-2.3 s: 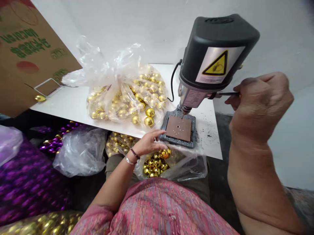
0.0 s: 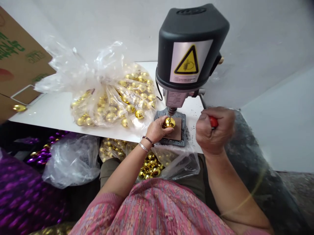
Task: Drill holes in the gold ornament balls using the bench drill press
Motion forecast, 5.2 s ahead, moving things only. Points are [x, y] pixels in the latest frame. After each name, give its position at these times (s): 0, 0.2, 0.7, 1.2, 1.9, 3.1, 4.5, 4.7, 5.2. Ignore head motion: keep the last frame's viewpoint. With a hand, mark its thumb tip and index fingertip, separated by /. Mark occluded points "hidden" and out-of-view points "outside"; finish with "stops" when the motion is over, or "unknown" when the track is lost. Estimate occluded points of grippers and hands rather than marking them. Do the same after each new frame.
gold ornament ball: [140, 114] [140, 114] [140, 114] [139, 116] [145, 128] [168, 123] [167, 125] [162, 143] hidden
drill press lever with red knob: [210, 117] [207, 121] [214, 92] [214, 93] [212, 93] [218, 67] [217, 88] [220, 87] [217, 92]
left hand: [172, 129]/[170, 118] [172, 129]/[171, 119] [172, 131]/[169, 122] [137, 118]/[140, 113] [142, 123]/[148, 121] [169, 129]/[168, 117] [171, 133]/[168, 121] [165, 153]/[165, 138] [132, 121]/[137, 121]
right hand: [202, 119]/[201, 114] [200, 121]/[199, 115] [225, 79]/[222, 93] [222, 78]/[220, 90] [225, 78]/[220, 90] [234, 26]/[222, 52] [230, 72]/[221, 87] [227, 66]/[220, 79] [227, 77]/[216, 85]

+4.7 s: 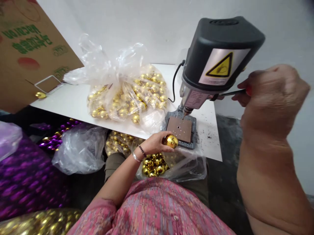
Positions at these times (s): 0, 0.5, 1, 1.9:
gold ornament ball: [136, 119] [138, 118] [139, 117] [178, 122]
drill press lever with red knob: [243, 91] [240, 96] [234, 98] [244, 81]
left hand: [174, 151]/[174, 138] [143, 117]/[147, 118] [142, 120]/[140, 113] [180, 128]/[178, 118]
right hand: [254, 72]/[244, 83] [252, 82]/[239, 90] [247, 85]/[240, 97] [263, 49]/[246, 72]

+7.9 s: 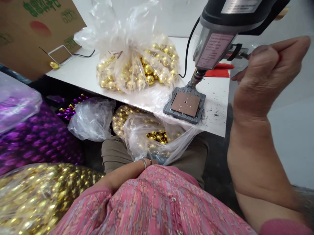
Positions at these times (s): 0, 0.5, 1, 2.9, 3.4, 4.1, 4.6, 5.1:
gold ornament ball: hidden hidden hidden [178, 97] [180, 99] [185, 101] stops
drill press lever with red knob: [248, 56] [249, 56] [248, 55] hidden hidden [275, 25] [247, 73] [233, 83]
open clear plastic bag with gold balls: [160, 134] [159, 134] [162, 135] [166, 131] stops

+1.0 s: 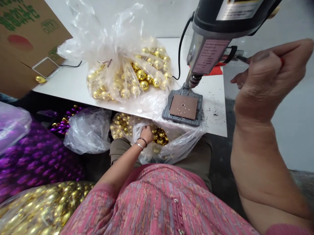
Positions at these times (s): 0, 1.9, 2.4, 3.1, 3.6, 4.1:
gold ornament ball: hidden [175, 101] [178, 102] [182, 103] stops
drill press lever with red knob: [246, 60] hidden hidden [272, 29] [247, 78] [232, 87]
left hand: [155, 133]/[154, 126] [182, 101]/[174, 98] [184, 104]/[180, 96] [187, 107]/[184, 95] [186, 108]/[185, 95] [187, 107]/[186, 97]

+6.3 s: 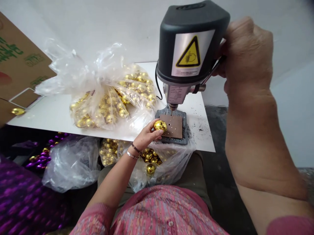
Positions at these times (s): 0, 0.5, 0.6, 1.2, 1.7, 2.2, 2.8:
gold ornament ball: [160, 127] [165, 121] [166, 121] [170, 122] [171, 122] [170, 121] [168, 125]
drill press lever with red knob: [218, 64] [218, 68] [218, 68] [218, 73] [212, 112] [205, 115] [216, 81]
left hand: [164, 131]/[160, 119] [169, 124]/[167, 116] [170, 125]/[166, 116] [174, 127]/[171, 116] [174, 127]/[171, 117] [174, 127]/[171, 116] [172, 131]/[169, 120]

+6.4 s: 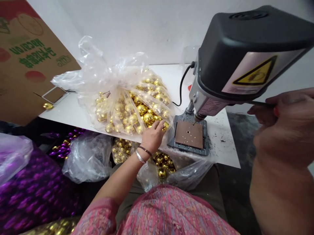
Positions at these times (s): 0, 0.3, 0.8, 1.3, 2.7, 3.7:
gold ornament ball: [164, 126] [162, 125] [159, 133] [179, 128] [190, 129] [186, 139]
drill press lever with red knob: [270, 106] [268, 108] [267, 107] [269, 102] [258, 128] [267, 104]
left hand: [161, 130]/[163, 122] [162, 130]/[162, 119] [163, 138]/[156, 125] [183, 132]/[178, 122] [193, 136]/[191, 125] [189, 148]/[187, 135]
right hand: [279, 97]/[266, 106] [279, 100]/[267, 102] [278, 102]/[272, 103] [294, 88]/[281, 100] [246, 126]/[246, 125] [285, 89]/[273, 101]

